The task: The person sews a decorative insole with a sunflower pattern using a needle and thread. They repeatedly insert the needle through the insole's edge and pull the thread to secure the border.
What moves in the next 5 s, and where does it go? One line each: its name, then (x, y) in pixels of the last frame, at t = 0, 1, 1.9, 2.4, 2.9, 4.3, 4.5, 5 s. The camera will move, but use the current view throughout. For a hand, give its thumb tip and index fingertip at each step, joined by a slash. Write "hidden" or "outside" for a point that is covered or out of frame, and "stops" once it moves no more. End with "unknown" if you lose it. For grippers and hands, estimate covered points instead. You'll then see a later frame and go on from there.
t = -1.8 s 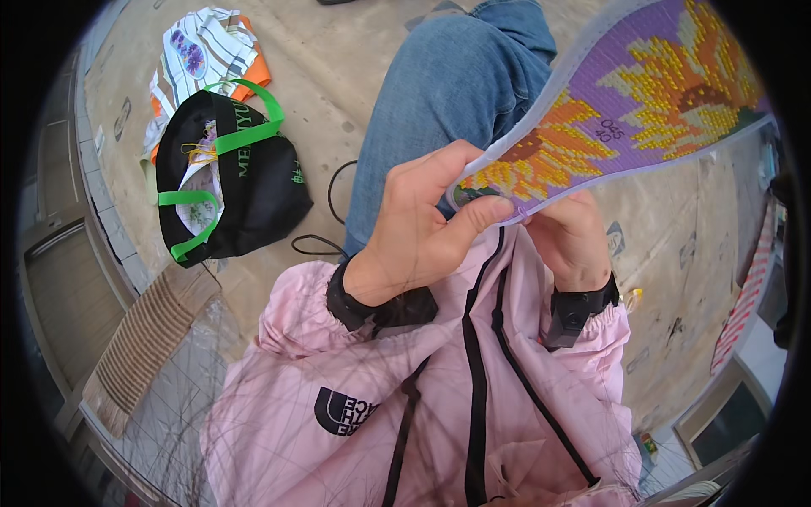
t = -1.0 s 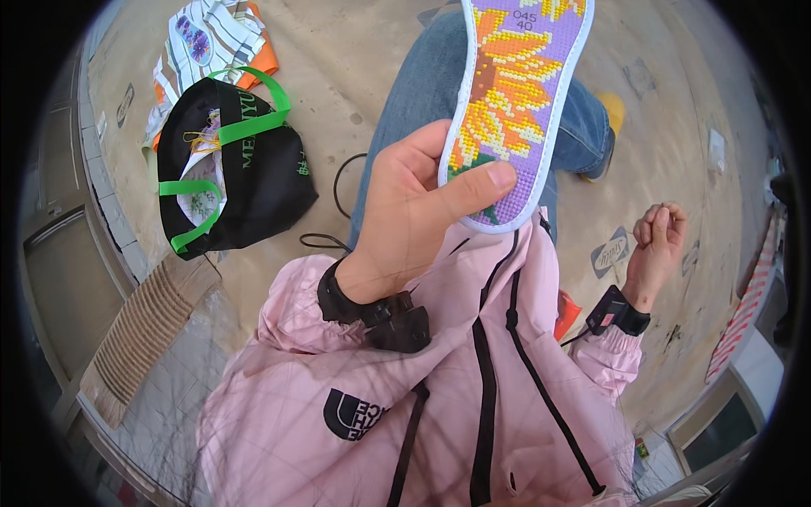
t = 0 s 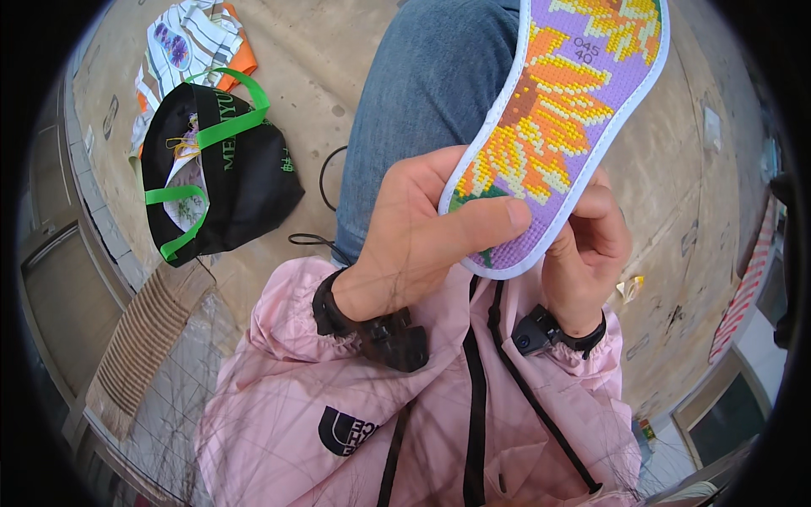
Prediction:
purple sunflower insole: (563, 84) (505, 89) (560, 84) (547, 73) (305, 21) (575, 75) (594, 80) (436, 32)
needle with purple thread: hidden (494, 216) (519, 203) (533, 197) (515, 139) (514, 188) (521, 199) (571, 153)
left hand: (521, 211)/(532, 171) (430, 215)/(474, 195) (516, 217)/(516, 157) (496, 177)/(482, 146) (324, 92)/(304, 93) (489, 180)/(464, 156) (504, 194)/(481, 151) (458, 171)/(460, 145)
right hand: (536, 214)/(540, 204) (515, 227)/(524, 220) (538, 216)/(554, 196) (561, 209)/(586, 199) (765, 332)/(770, 335) (517, 196)/(541, 181) (564, 162)/(538, 155) (645, 131)/(641, 144)

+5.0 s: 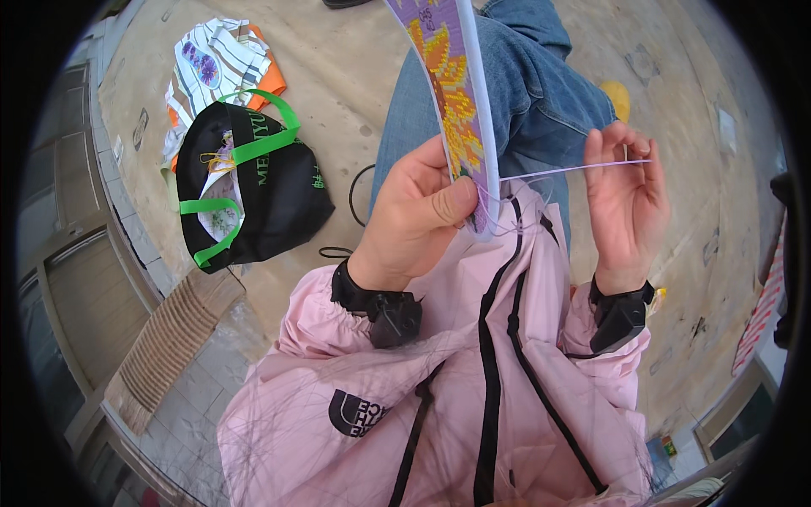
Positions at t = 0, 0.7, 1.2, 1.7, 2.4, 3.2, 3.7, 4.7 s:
purple sunflower insole: (450, 61) (436, 85) (478, 100) (487, 102) (547, 87) (518, 82) (514, 100) (545, 72)
needle with purple thread: (583, 167) (547, 174) (474, 227) (474, 232) (492, 227) (512, 221) (493, 225) hidden
left hand: (473, 187)/(476, 164) (399, 213)/(440, 182) (416, 228)/(476, 197) (431, 235)/(484, 202) (513, 224)/(506, 164) (463, 195)/(528, 162) (446, 220)/(535, 165) (496, 206)/(511, 147)
right hand: (653, 142)/(648, 155) (592, 204)/(599, 193) (511, 241)/(500, 221) (508, 244)/(498, 226) (534, 214)/(541, 212) (528, 228)/(531, 214) (520, 233)/(521, 221) (526, 219)/(538, 213)

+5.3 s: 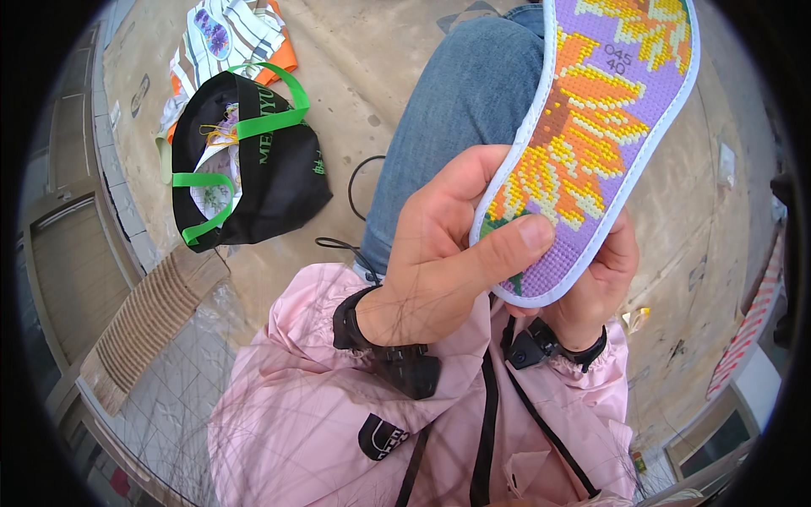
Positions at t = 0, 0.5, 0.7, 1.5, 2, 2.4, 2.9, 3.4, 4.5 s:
purple sunflower insole: (598, 99) (600, 93) (571, 102) (570, 115) (596, 101) (585, 93) (564, 91) (393, 30) (562, 72)
needle with purple thread: hidden hidden (526, 218) (525, 223) (532, 213) (536, 207) (541, 199) hidden (548, 193)
left hand: (541, 222)/(542, 164) (516, 200)/(556, 158) (502, 187)/(573, 170) (490, 204)/(576, 180) (532, 203)/(539, 153) (530, 217)/(526, 145) (533, 203)/(514, 147) (392, 110)/(373, 108) (530, 203)/(501, 170)
right hand: (556, 230)/(560, 218) (556, 232)/(566, 226) (551, 237)/(559, 226) (549, 235)/(559, 222) (552, 227)/(566, 224) (559, 219)/(562, 212) (561, 201)/(578, 189) unknown

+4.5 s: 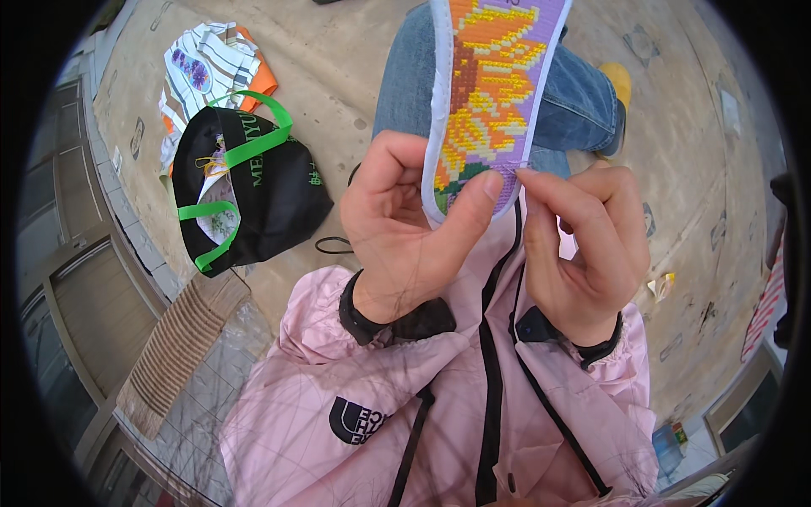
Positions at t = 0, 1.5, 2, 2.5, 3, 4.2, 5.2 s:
purple sunflower insole: (499, 38) (555, 82) (491, 39) (538, 73) (517, 64) outside (610, 124)
needle with purple thread: (514, 171) (558, 188) (586, 168) (514, 180) (565, 187) (560, 155) hidden
left hand: (494, 185)/(455, 157) (501, 188)/(511, 165) (472, 156)/(484, 134) (507, 171)/(504, 158) (462, 156)/(487, 131) (360, 304)/(327, 130) (560, 260)/(558, 216)
right hand: (543, 200)/(537, 174) (704, 172)/(704, 179) (675, 160)/(678, 166) (531, 176)/(543, 175) (600, 205)/(604, 207) (724, 280)/(719, 282) (576, 246)/(578, 235)

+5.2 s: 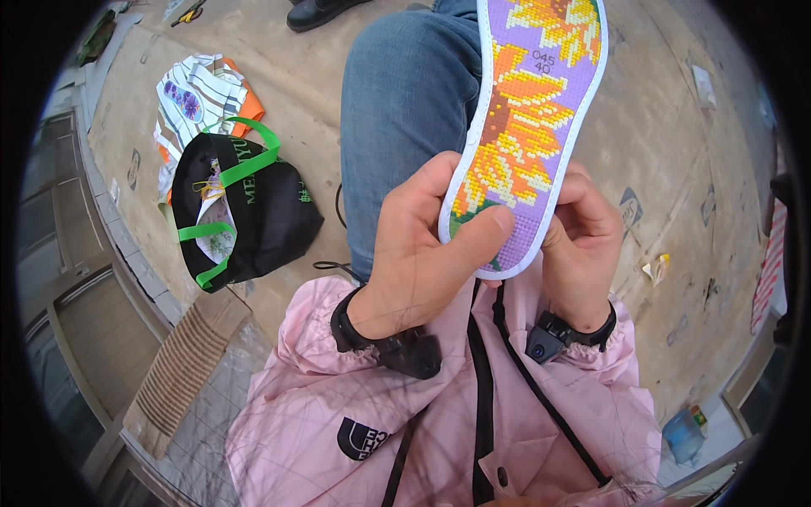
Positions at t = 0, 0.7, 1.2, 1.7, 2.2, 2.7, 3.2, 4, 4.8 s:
purple sunflower insole: (532, 91) (508, 78) (516, 86) (521, 91) (513, 86) (496, 69) (314, 43) (457, 40) (549, 78)
needle with purple thread: hidden hidden hidden hidden hidden (503, 169) (518, 139) (480, 163) (490, 171)
left hand: (507, 217)/(503, 183) (505, 191)/(512, 155) (502, 188)/(516, 162) (504, 189)/(515, 164) (502, 184)/(503, 156) (486, 170)/(471, 151) (341, 117)/(322, 114) (464, 174)/(433, 148) (474, 172)/(453, 151)
right hand: (528, 210)/(530, 200) (525, 193)/(530, 182) (523, 197)/(530, 191) (518, 198)/(527, 192) (521, 186)/(526, 166) (521, 168)/(528, 159) (783, 277)/(782, 282) (505, 187)/(501, 165) (506, 164)/(523, 163)

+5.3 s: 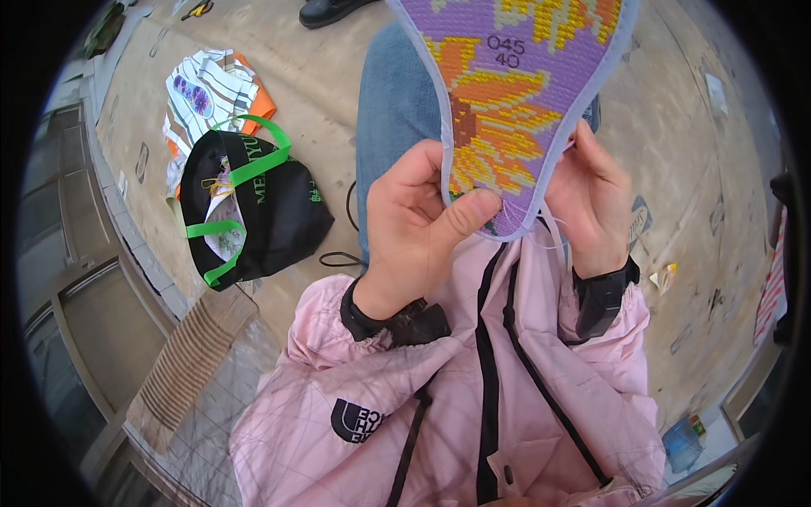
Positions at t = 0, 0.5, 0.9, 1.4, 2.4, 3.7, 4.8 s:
purple sunflower insole: (504, 79) (288, 67) (427, 82) (443, 91) (501, 76) (284, 61) (508, 70)
needle with purple thread: (547, 218) (508, 163) (512, 188) (456, 209) hidden (526, 145) (476, 181)
left hand: (493, 195)/(480, 158) (305, 162)/(337, 144) (407, 198)/(437, 179) (406, 219)/(449, 189) (481, 209)/(477, 165) (327, 130)/(312, 133) (461, 186)/(442, 174)
right hand: (582, 125)/(577, 139) (728, 204)/(722, 209) (543, 182)/(541, 179) (482, 219)/(479, 204) (508, 203)/(515, 197) unknown

